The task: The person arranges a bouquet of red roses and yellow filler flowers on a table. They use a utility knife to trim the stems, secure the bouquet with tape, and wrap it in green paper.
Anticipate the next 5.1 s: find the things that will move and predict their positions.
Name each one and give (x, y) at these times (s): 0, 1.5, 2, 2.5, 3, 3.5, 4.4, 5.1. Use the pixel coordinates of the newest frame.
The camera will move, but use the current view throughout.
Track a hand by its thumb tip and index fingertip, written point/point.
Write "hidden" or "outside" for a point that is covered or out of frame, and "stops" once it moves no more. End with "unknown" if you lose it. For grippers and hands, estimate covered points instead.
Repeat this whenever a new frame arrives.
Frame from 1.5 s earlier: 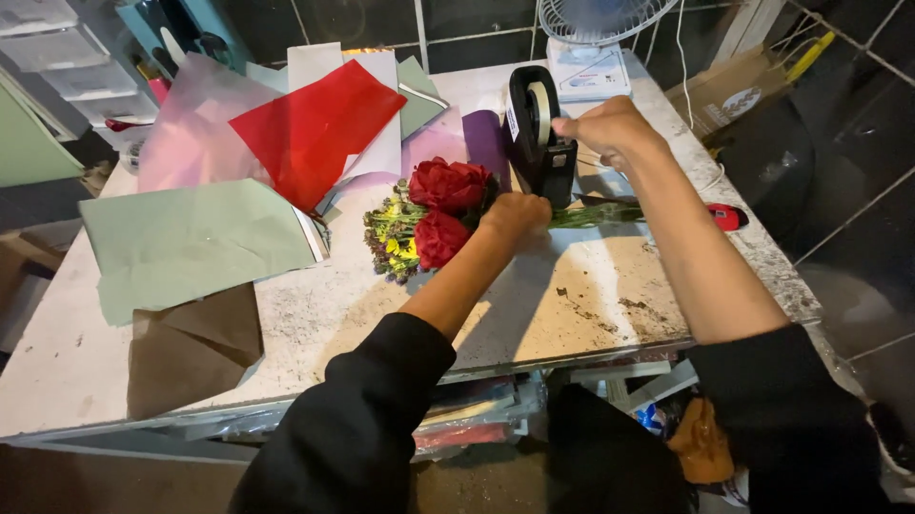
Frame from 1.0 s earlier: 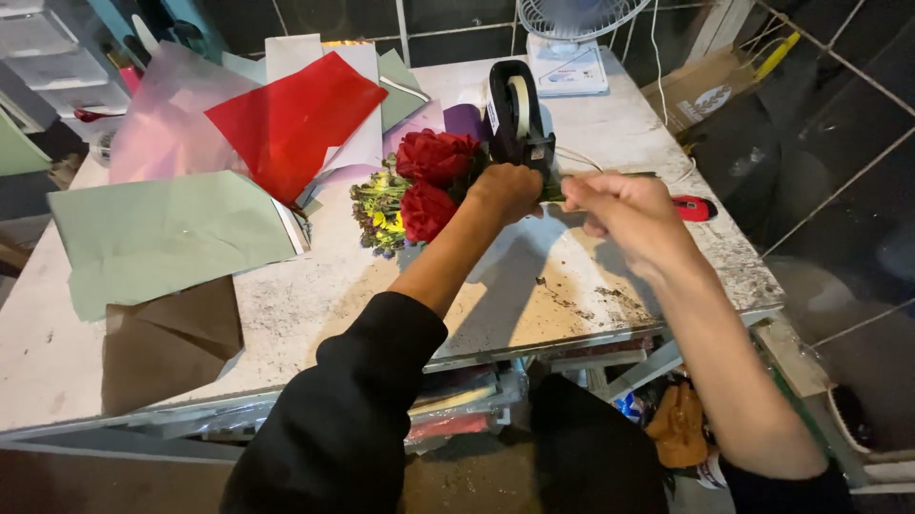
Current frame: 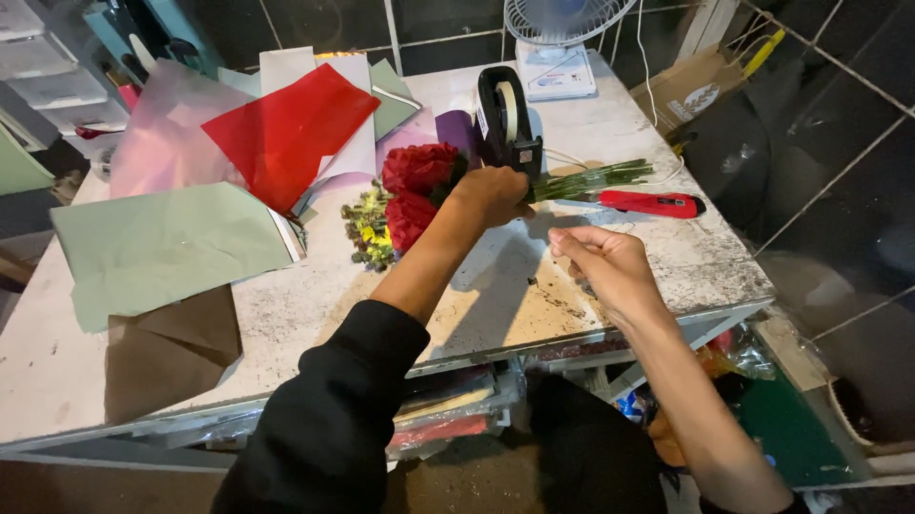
left hand: (531, 213)/(516, 198) (522, 228)/(509, 208) (531, 236)/(508, 214) (539, 240)/(509, 212) (541, 243)/(524, 202) (548, 244)/(527, 203) (535, 243)/(514, 214) (536, 244)/(514, 212)
right hand: (555, 235)/(553, 233) (538, 212)/(528, 217) (535, 217)/(517, 217) (537, 205)/(527, 188) (538, 198)/(535, 179) (535, 201)/(535, 190) (555, 178)/(553, 162) (574, 165)/(542, 163)

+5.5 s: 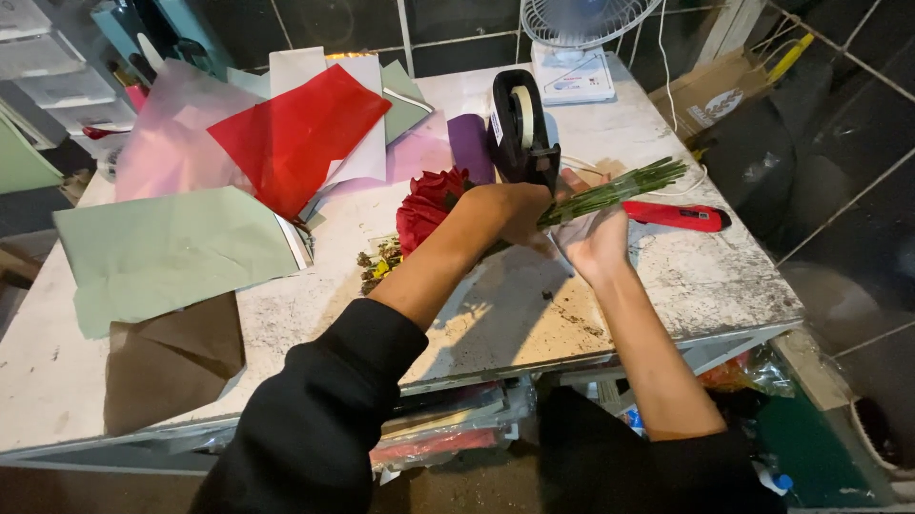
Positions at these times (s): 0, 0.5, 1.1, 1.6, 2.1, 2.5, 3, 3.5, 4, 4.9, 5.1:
bouquet of red roses and yellow flowers: (479, 221) (479, 223) (477, 220) (475, 219) (480, 224) (479, 232) (477, 234) (461, 224) (452, 217) (467, 256) (478, 275)
left hand: (558, 258)/(533, 222) (560, 258)/(532, 230) (556, 251)/(530, 232) (554, 256)/(532, 219) (554, 253)/(540, 226) (556, 263)/(536, 234) (550, 266)/(537, 241) (538, 250)/(527, 222) (540, 247)/(523, 219) (539, 277)/(543, 267) (543, 281)/(554, 283)
right hand: (607, 177)/(568, 173) (607, 182)/(563, 174) (585, 181)/(569, 172) (538, 161)/(547, 137) (538, 162)/(547, 144) (552, 181)/(548, 148) (547, 178)/(549, 166) (539, 185)/(552, 136) (554, 245)/(536, 237) (599, 327)/(658, 276) (604, 309)/(663, 266)

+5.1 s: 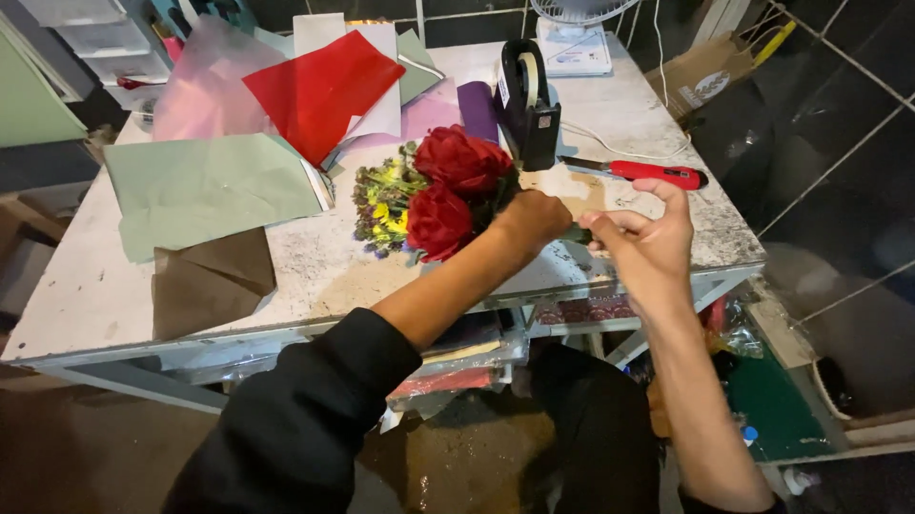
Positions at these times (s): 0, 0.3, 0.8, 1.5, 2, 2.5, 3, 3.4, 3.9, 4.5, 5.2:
bouquet of red roses and yellow flowers: (483, 206) (480, 199) (473, 202) (484, 208) (478, 202) (487, 192) (491, 198) (503, 204) (468, 194) (460, 194) (455, 198)
left hand: (539, 223)/(548, 224) (531, 217)/(544, 220) (521, 216)/(535, 218) (532, 231)/(549, 237) (533, 229)/(546, 235) (534, 234)/(539, 242) (535, 258)/(536, 265) (505, 383)/(533, 368) (339, 285)/(339, 255) (210, 155)/(190, 156) (174, 228)/(118, 239)
right hand: (588, 214)/(637, 181) (598, 208)/(632, 184) (601, 214)/(621, 165) (581, 232)/(572, 233) (581, 241)/(575, 241) (576, 251)/(559, 249) (525, 298)/(534, 299) (517, 292)/(526, 273) (471, 259)/(499, 238) (469, 247)/(483, 247) (470, 252)/(475, 248)

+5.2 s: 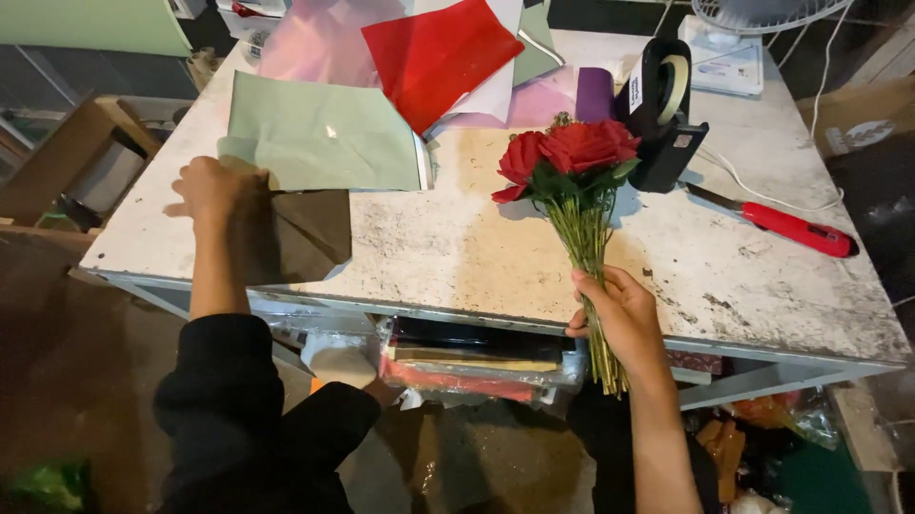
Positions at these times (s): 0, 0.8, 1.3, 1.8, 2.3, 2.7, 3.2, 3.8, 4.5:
bouquet of red roses and yellow flowers: (575, 211) (579, 211) (569, 232) (569, 232) (569, 232) (569, 232) (599, 195) (545, 248) (561, 265)
folded green wrapping paper with white and gold edge: (323, 136) (266, 80) (520, 391) (419, 455) (496, 334) (438, 335) (509, 322) (520, 309) (536, 314)
left hand: (266, 173)/(211, 172) (163, 85)/(125, 64) outside (173, 482)/outside (436, 397)/(434, 345) (421, 364)/(421, 342) (509, 340)/(479, 309) (516, 331)/(472, 301) (527, 322)/(481, 289)
right hand: (575, 275)/(577, 269) (575, 276)/(578, 278) (689, 289)/(684, 262) outside/(714, 369) (576, 402)/(572, 373) (564, 326)/(604, 305) (638, 268)/(630, 260) (541, 349)/(566, 327) (565, 384)/(585, 354)

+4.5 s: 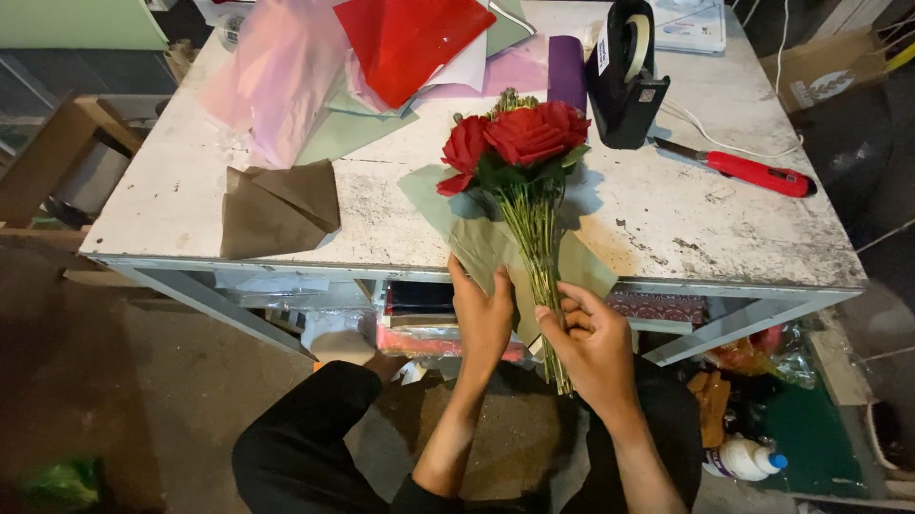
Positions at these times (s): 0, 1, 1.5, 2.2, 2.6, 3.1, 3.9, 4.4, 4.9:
bouquet of red roses and yellow flowers: (525, 203) (522, 222) stops
left hand: (501, 265)/(459, 241) (482, 265)/(440, 250) (467, 237)/(458, 252) (475, 245)/(462, 251) (497, 278)/(502, 314) (518, 294)/(519, 337) (486, 250)/(467, 297) (458, 233)/(448, 263) (503, 268)/(498, 293)
right hand: (538, 317)/(557, 292) (540, 335)/(552, 308) (539, 335)/(553, 307) (536, 337)/(552, 308) stops

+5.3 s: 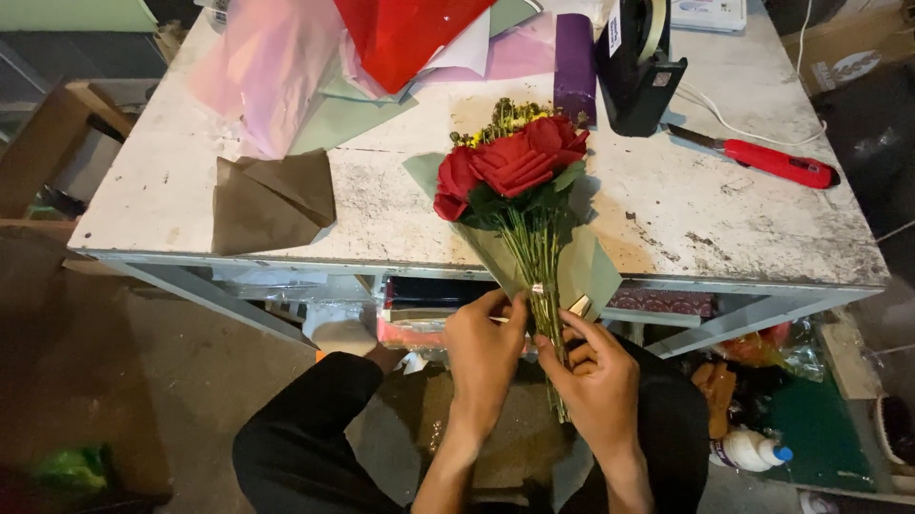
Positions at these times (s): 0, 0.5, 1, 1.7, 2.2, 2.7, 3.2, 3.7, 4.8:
left hand: (523, 293)/(527, 308) (520, 294)/(515, 286) (504, 260)/(485, 320) (488, 240)/(468, 291) (483, 231)/(458, 268) (500, 264)/(480, 306) (504, 265)/(483, 306) (509, 271)/(498, 313) (507, 258)/(491, 255)

